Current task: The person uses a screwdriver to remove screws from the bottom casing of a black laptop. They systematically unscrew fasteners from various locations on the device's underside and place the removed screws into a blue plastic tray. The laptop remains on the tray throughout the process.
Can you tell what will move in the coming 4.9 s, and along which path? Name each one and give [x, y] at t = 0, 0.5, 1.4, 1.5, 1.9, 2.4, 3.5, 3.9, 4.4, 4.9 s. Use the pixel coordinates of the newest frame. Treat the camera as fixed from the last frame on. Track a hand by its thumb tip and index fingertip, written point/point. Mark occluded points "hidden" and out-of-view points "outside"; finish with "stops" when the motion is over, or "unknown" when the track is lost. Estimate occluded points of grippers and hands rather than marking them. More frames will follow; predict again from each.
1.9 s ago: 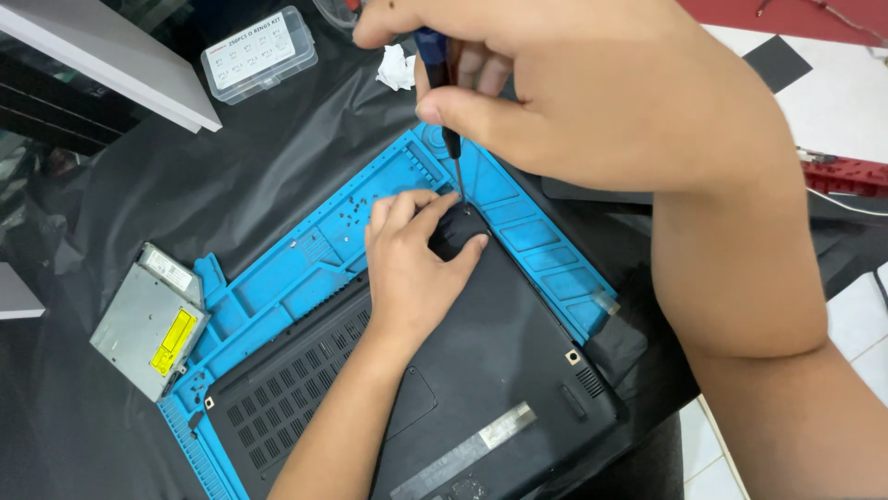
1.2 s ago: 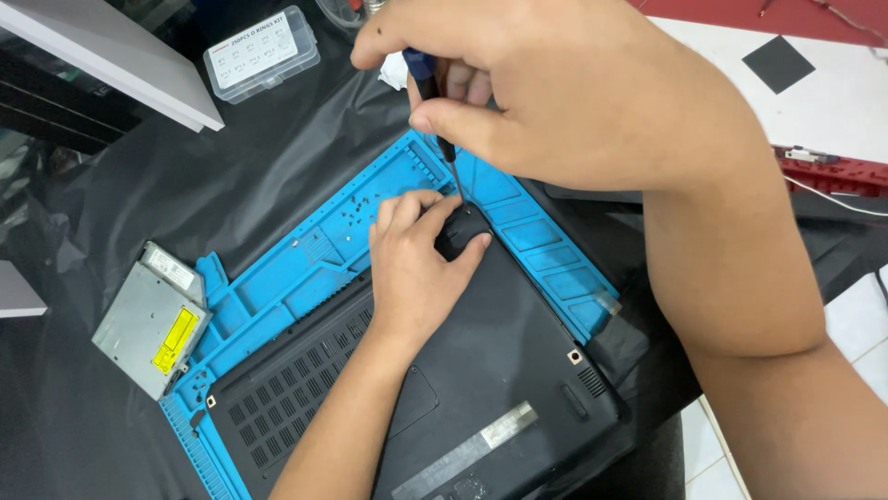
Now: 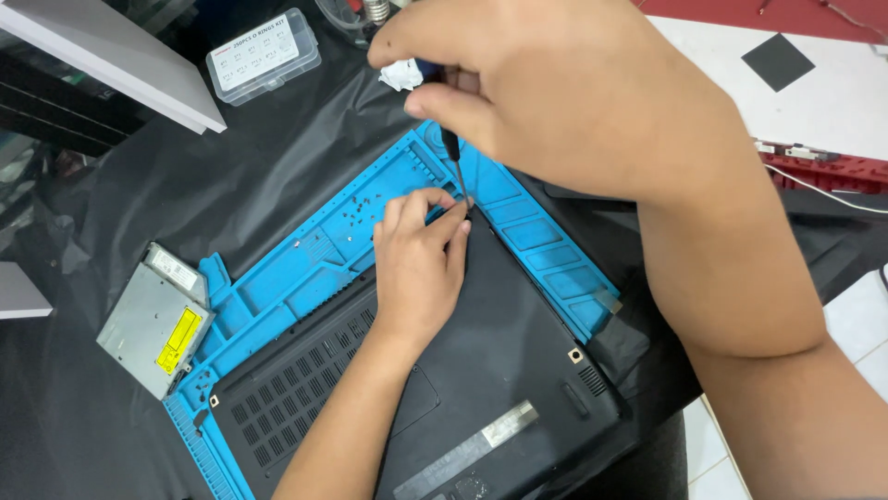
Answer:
screwdriver with blue and black handle: [450, 140] [447, 150] [441, 166] [440, 173] [444, 170] [447, 167] [443, 161] [451, 164] [442, 164] [442, 167]
right hand: [425, 94]/[407, 52] [414, 167]/[411, 122] [405, 149]/[414, 102] [408, 156]/[412, 116] [409, 190]/[387, 151] [410, 148]/[371, 93] [416, 115]/[393, 85] [400, 135]/[378, 76] [424, 135]/[410, 88] [413, 134]/[372, 88]

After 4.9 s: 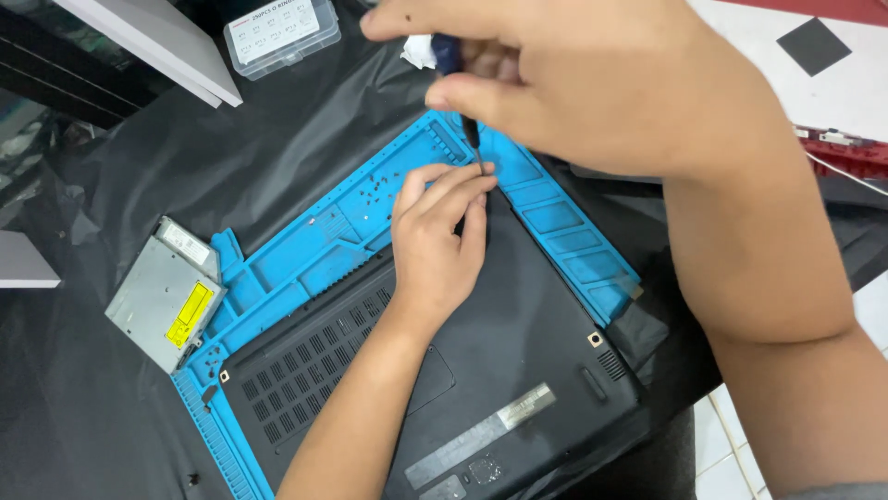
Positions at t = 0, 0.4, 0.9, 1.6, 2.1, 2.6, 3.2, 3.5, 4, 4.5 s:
screwdriver with blue and black handle: [469, 128] [476, 129] [474, 123] [485, 128] [490, 131] [468, 128] [472, 128] [466, 140] [470, 124] [467, 124]
left hand: [480, 195]/[490, 176] [481, 198]/[490, 181] [484, 197]/[482, 182] [476, 195]/[468, 172] [468, 200]/[472, 187] stops
right hand: [440, 91]/[399, 41] [426, 91]/[399, 37] [454, 84]/[425, 9] [442, 92]/[434, 48] [482, 76]/[458, 23] [485, 71]/[427, 59] [450, 83]/[438, 39] [432, 127]/[417, 71] [453, 80]/[442, 40] [459, 91]/[420, 11]

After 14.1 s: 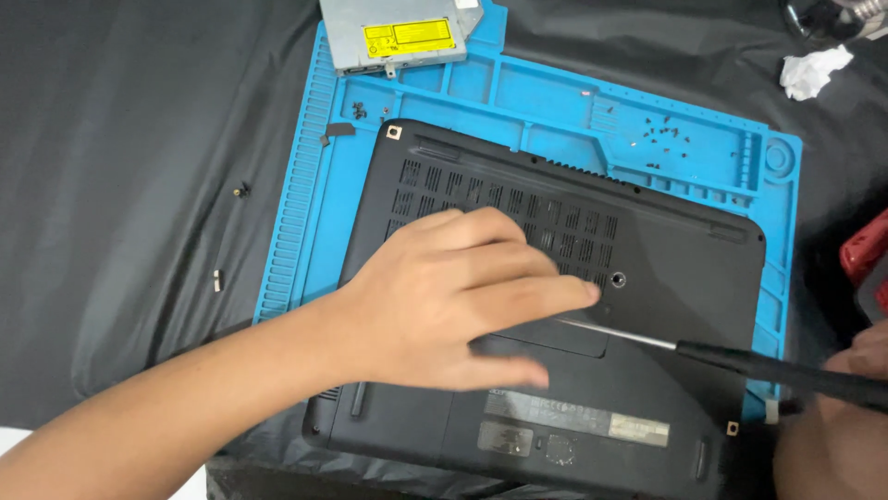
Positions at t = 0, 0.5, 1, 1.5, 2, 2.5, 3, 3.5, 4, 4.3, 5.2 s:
left hand: [543, 372]/[577, 293] [531, 276]/[542, 253] [554, 272]/[588, 261] [556, 268]/[588, 254] [560, 270]/[592, 256] stops

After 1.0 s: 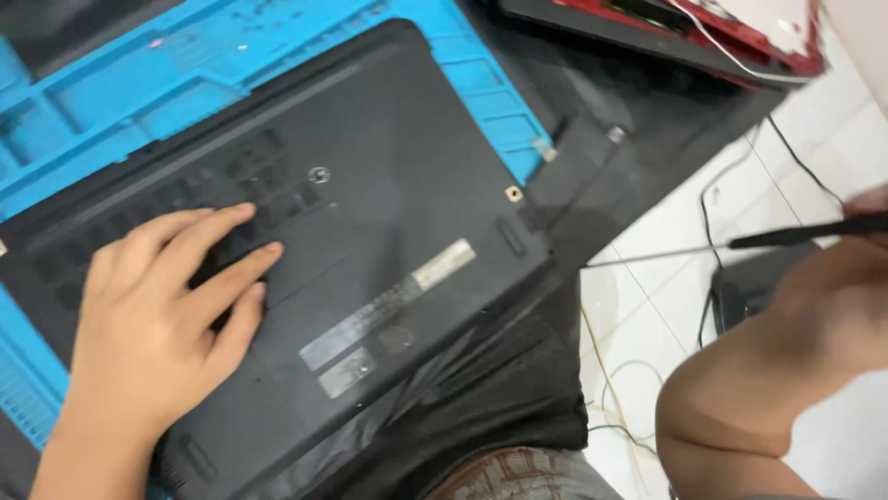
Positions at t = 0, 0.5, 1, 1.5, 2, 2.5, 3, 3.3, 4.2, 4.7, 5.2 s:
screwdriver with blue and black handle: [777, 237] [727, 224] [718, 220] [700, 224] [690, 226] [701, 254] [707, 251] [690, 260] [693, 254] [683, 253] [673, 259]
right hand: outside/[885, 235] [857, 215]/[877, 175] [823, 214]/outside [750, 216]/[862, 150] [752, 223]/[848, 167] [738, 258]/[864, 198] [724, 232]/[872, 206] [719, 239]/[877, 197] [728, 260]/[818, 227] [703, 249]/[841, 215] [691, 233]/[823, 197]

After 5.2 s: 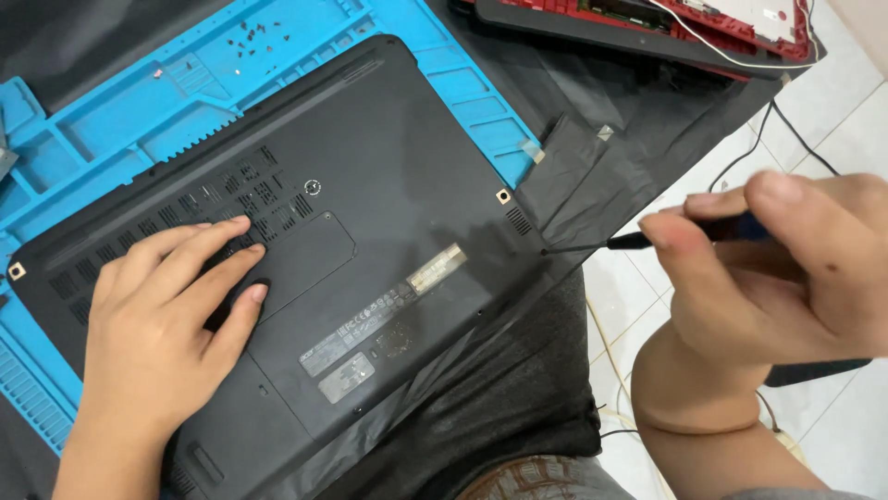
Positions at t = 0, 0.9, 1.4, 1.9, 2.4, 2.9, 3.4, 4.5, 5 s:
screwdriver with blue and black handle: [644, 239] [627, 234] [679, 186] outside [407, 38] [474, 60] [464, 58] [481, 26] hidden
left hand: [254, 289]/[253, 253] [259, 301]/[253, 262] [262, 303]/[258, 263] [255, 305]/[250, 269] [134, 282]/[127, 263] outside/[1, 255] [16, 265]/[9, 266] outside [175, 225]/[194, 214]
right hand: [662, 211]/[785, 160] [660, 225]/[738, 201] [734, 171]/[728, 162] outside outside [497, 4]/[488, 24] [478, 0]/[476, 25] outside unknown

